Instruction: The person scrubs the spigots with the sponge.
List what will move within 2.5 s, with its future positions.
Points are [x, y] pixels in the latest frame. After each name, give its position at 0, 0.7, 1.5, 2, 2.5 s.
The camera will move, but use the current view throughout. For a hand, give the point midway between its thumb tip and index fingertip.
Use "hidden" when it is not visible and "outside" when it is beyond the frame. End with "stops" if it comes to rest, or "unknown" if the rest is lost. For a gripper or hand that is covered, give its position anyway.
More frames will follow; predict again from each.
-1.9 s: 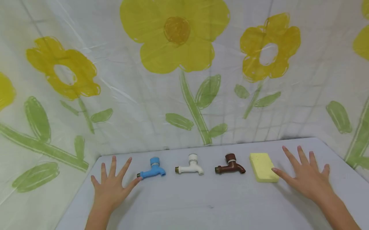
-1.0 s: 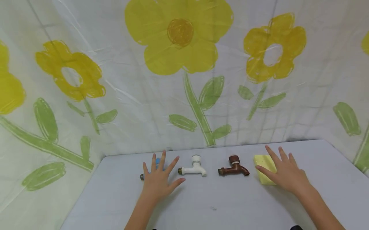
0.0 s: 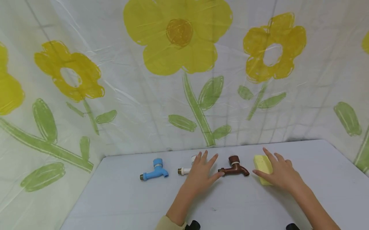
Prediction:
left hand: [218, 164] [225, 167] [222, 169] [224, 168] [225, 168]

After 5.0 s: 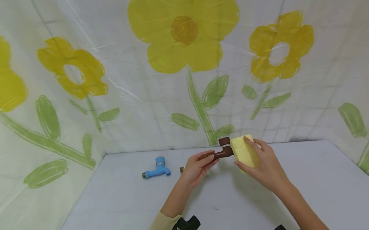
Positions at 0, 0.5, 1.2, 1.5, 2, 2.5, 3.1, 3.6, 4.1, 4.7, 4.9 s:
brown spigot: [227, 151] [224, 150] [221, 145] [223, 148] [222, 149] [223, 142] [228, 156] [218, 156] [216, 156] [215, 151] [212, 150]
yellow sponge: [244, 153] [240, 154] [235, 157] [240, 153] [239, 154] [236, 156] [242, 151] [234, 159] [234, 163] [235, 160] [232, 164]
right hand: [238, 151] [233, 154] [230, 157] [233, 155] [233, 156] [231, 156] [236, 152] [229, 160] [228, 164] [228, 160] [226, 160]

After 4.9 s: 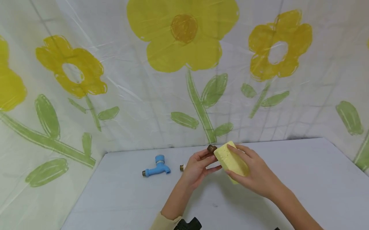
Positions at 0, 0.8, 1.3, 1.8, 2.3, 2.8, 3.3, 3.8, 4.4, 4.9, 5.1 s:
brown spigot: [212, 149] [211, 145] [223, 171] [223, 166] [221, 166] [214, 160] [210, 158] stops
yellow sponge: [231, 162] [228, 163] [230, 159] [236, 155] [237, 155] [239, 158] [241, 161] [240, 160] [238, 160] stops
left hand: [214, 153] [215, 151] [221, 155] [222, 156] [221, 158] [215, 161] [208, 154] [201, 149] [203, 148] stops
right hand: [225, 159] [222, 158] [226, 153] [230, 150] [231, 150] [234, 151] [234, 154] [233, 154] [233, 152] [232, 150] [231, 154]

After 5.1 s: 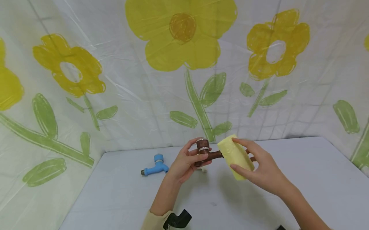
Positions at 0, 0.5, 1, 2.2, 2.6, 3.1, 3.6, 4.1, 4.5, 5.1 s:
yellow sponge: [236, 157] [236, 157] [225, 164] [226, 162] [227, 163] [230, 159] [230, 160] stops
right hand: [229, 153] [229, 158] [219, 164] [220, 163] stops

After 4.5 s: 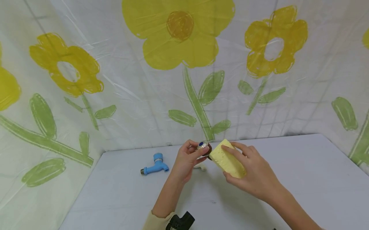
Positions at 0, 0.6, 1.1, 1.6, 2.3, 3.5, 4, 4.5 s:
brown spigot: [207, 153] [206, 154] [207, 155] [212, 153] [210, 147] [208, 147] [208, 146] [201, 140]
yellow sponge: [227, 160] [227, 160] [227, 157] [230, 151] [226, 153] [226, 154] [226, 155] [226, 162]
left hand: [202, 148] [201, 149] [200, 145] [204, 145] [201, 142] [200, 141] [199, 141] [189, 137]
right hand: [222, 160] [222, 161] [223, 159] [224, 150] [222, 151] [222, 155] [222, 155] [220, 161]

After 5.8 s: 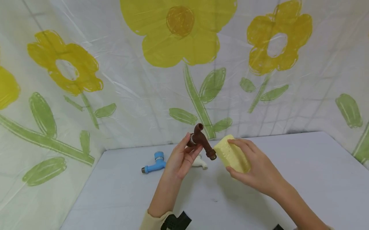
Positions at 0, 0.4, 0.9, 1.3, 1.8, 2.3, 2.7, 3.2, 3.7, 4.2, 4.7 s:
brown spigot: [200, 139] [197, 137] [197, 136] [197, 136] [197, 141] [200, 151] [203, 155] [206, 149] [203, 150] [203, 152] [202, 155]
left hand: [189, 135] [186, 134] [184, 134] [185, 134] [186, 134] [196, 140] [203, 146] [204, 148] [203, 144] [205, 147] [204, 152]
right hand: [226, 155] [223, 161] [223, 162] [224, 161] [225, 158] [226, 156] [226, 155] [229, 152] [227, 157] [225, 162] [224, 162]

